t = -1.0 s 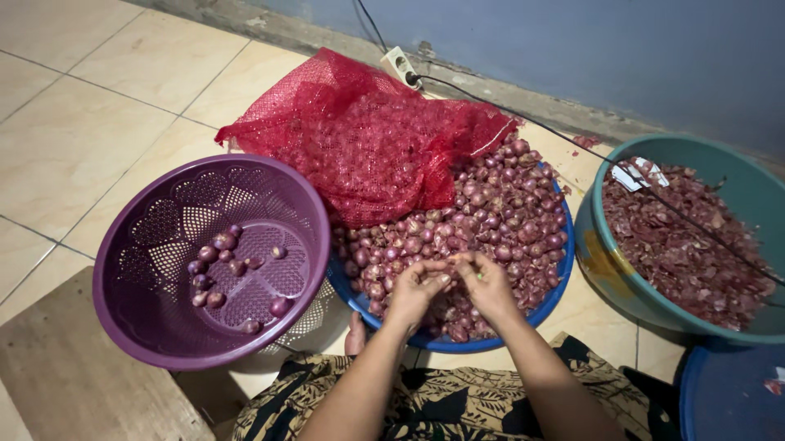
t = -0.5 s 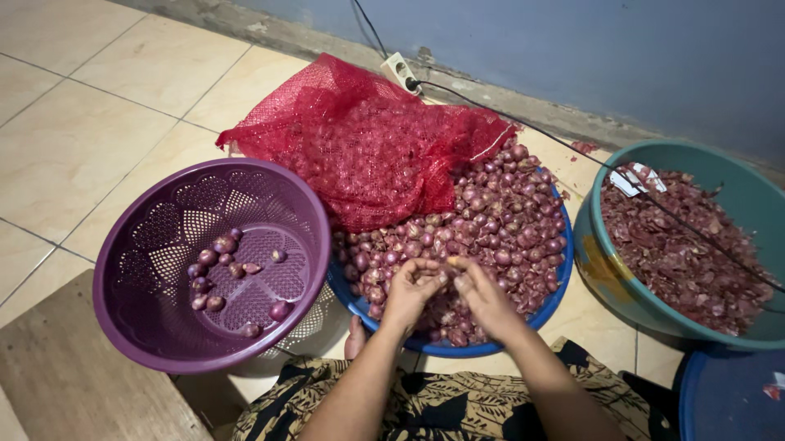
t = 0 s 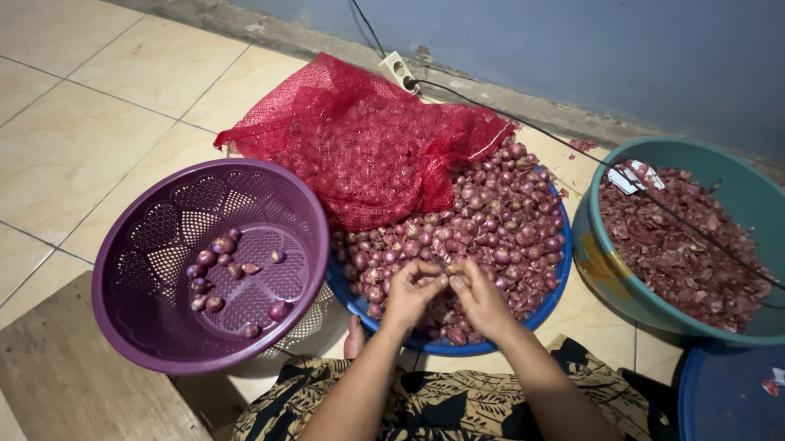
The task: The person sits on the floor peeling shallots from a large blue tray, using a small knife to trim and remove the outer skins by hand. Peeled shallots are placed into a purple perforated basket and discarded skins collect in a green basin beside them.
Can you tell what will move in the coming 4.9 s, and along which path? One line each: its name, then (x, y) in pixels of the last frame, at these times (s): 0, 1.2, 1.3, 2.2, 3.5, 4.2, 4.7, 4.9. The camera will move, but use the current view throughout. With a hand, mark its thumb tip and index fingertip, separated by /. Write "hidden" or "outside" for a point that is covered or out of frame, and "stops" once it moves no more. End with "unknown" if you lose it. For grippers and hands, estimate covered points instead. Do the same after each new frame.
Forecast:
small knife with green handle: hidden (459, 251) (458, 250) (454, 273) (447, 265) (435, 266) (433, 263) (441, 264)
small purple shallot: (445, 279) (322, 252) (315, 256) (246, 289) stops
left hand: (443, 279)/(439, 270) (343, 251)/(327, 242) (341, 253)/(315, 234) (431, 270)/(436, 264) (431, 274)/(425, 253) (430, 273)/(417, 260) (436, 276)/(423, 266) (451, 290)/(440, 275)
right hand: (453, 276)/(453, 266) (457, 272)/(466, 254) (457, 270)/(468, 254) (440, 274)/(441, 263) (453, 278)/(443, 261) (444, 277)/(444, 257) (446, 278)/(445, 266) (451, 269)/(450, 264)

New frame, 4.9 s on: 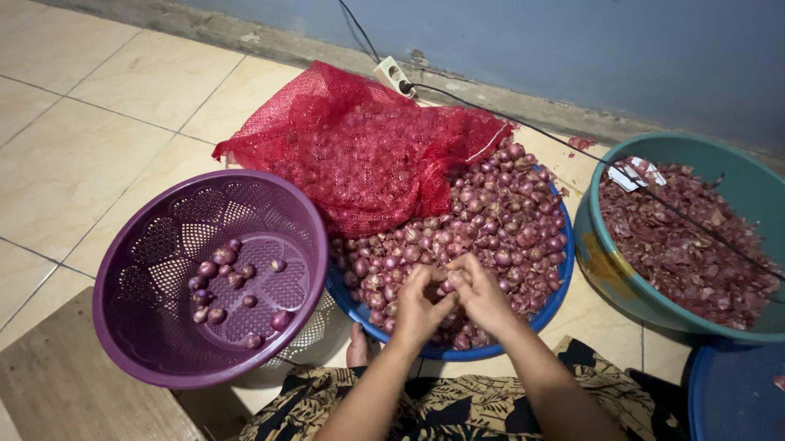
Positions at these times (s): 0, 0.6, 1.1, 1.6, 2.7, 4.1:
small knife with green handle: (442, 269) (464, 273) (455, 275) (465, 272) hidden hidden
small purple shallot: (448, 284) (443, 273) (433, 274) (441, 274) (435, 269) (349, 264)
left hand: (453, 296)/(441, 281) (439, 264)/(436, 262) (428, 263)/(430, 261) (433, 268)/(431, 265) (427, 275)/(422, 259) (356, 264)/(351, 255)
right hand: (452, 275)/(451, 269) (452, 271)/(450, 270) (443, 275)/(442, 269) (445, 266)/(442, 266) (453, 275)/(442, 258) (472, 272)/(468, 260)

